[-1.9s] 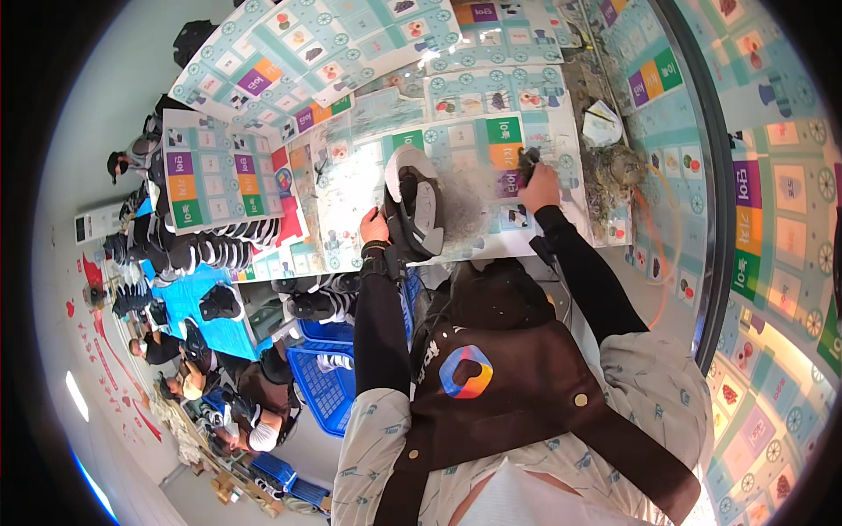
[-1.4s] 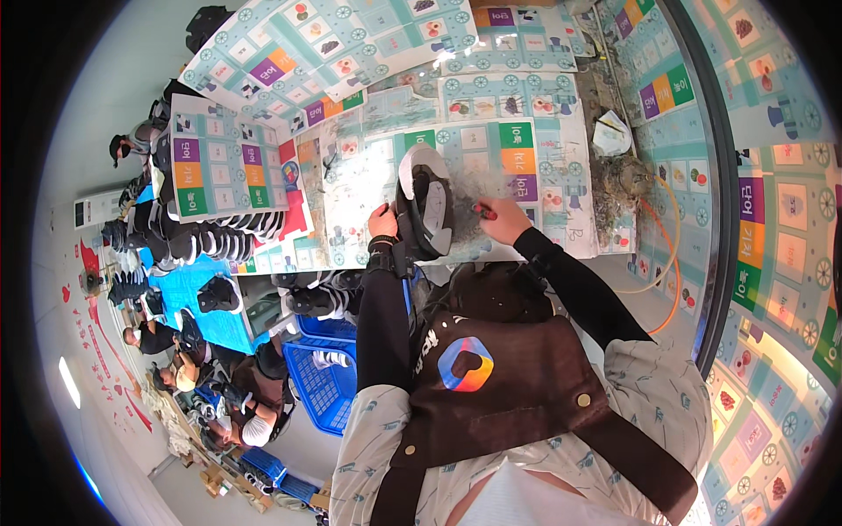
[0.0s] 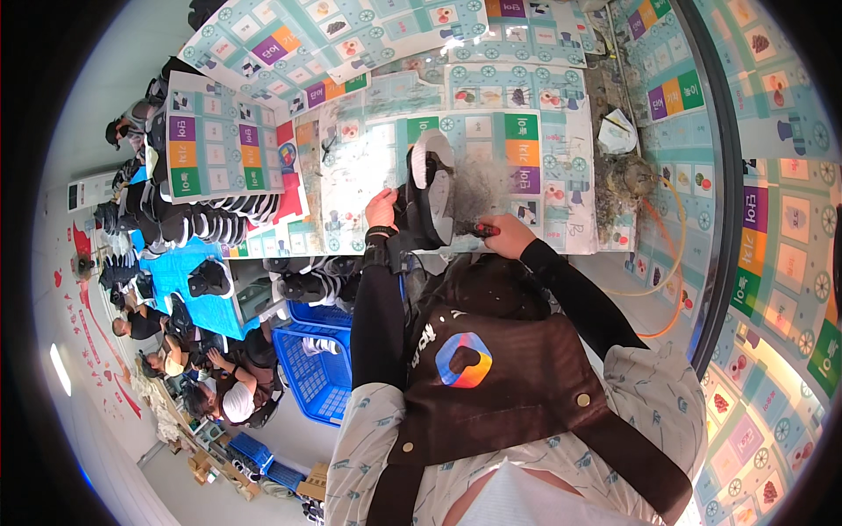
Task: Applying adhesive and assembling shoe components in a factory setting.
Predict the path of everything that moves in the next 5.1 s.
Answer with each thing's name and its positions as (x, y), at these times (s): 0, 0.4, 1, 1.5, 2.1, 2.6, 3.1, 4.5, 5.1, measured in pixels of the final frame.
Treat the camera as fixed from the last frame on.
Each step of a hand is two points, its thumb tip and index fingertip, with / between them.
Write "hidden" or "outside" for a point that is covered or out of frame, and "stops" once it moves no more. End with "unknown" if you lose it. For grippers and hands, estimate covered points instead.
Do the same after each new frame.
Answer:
black, grey and white shoe upper: (426, 193) (407, 171) (413, 181) (413, 184) (414, 194) (419, 192) (415, 202) (412, 211) (412, 214)
glue spray gun with red handle: (482, 230) (480, 190) (470, 198) (468, 206) (477, 204) (486, 198) (462, 201) (462, 215) (470, 222)
left hand: (395, 186)/(391, 184) (381, 160)/(383, 167) (388, 181)/(369, 167) (386, 186)/(386, 175) (388, 172)/(399, 177) (393, 160)/(391, 172) (388, 173)/(385, 185) (388, 186)/(384, 197) (388, 187)/(386, 197)
right hand: (488, 233)/(482, 225) (492, 204)/(489, 188) (478, 204)/(468, 194) (477, 208)/(471, 198) (481, 216)/(479, 201) (493, 211)/(490, 195) (472, 203)/(468, 196) (473, 224)/(463, 212) (477, 235)/(476, 233)

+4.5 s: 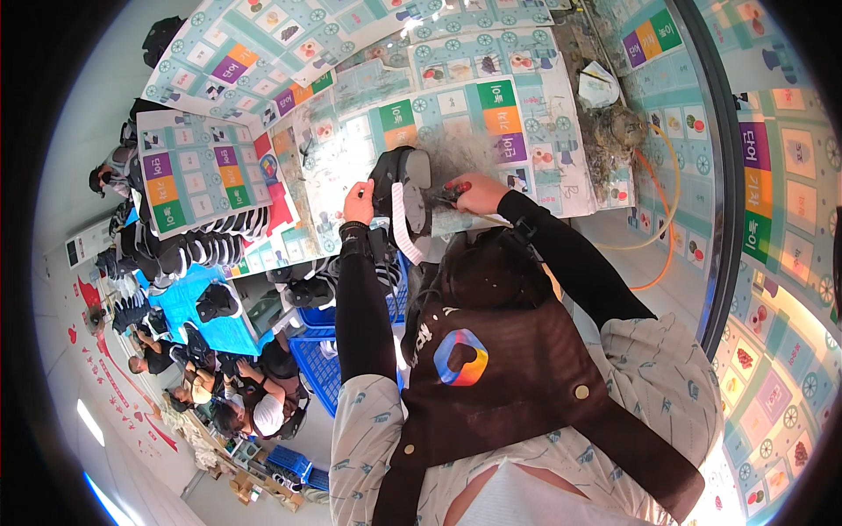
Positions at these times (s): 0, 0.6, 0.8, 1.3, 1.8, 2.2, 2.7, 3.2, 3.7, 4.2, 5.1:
black, grey and white shoe upper: (401, 197) (401, 201) (404, 199) (414, 198) (387, 180) (369, 196) (405, 159) (407, 158) (405, 158) (380, 110) (421, 131)
glue spray gun with red handle: (450, 193) (459, 198) (465, 190) (489, 166) (504, 147) (500, 147) (494, 169) (475, 163) (480, 170) (492, 149) (503, 155)
left hand: (372, 177)/(371, 187) (373, 177)/(372, 187) (374, 176)/(373, 188) (388, 166)/(381, 170) (366, 186)/(340, 177) (342, 209)/(333, 203) (428, 136)/(418, 133) (430, 135)/(421, 131) (431, 137)/(421, 133) (404, 121)/(396, 108) (445, 148)/(439, 139)
right hand: (462, 200)/(451, 190) (468, 211)/(467, 209) (470, 199)/(468, 191) (491, 182)/(486, 173) (511, 164)/(503, 153) (511, 166)/(502, 154) (503, 180)/(497, 171) (485, 169)/(481, 165) (493, 174)/(487, 166) (503, 164)/(495, 151) (512, 169)/(508, 152)

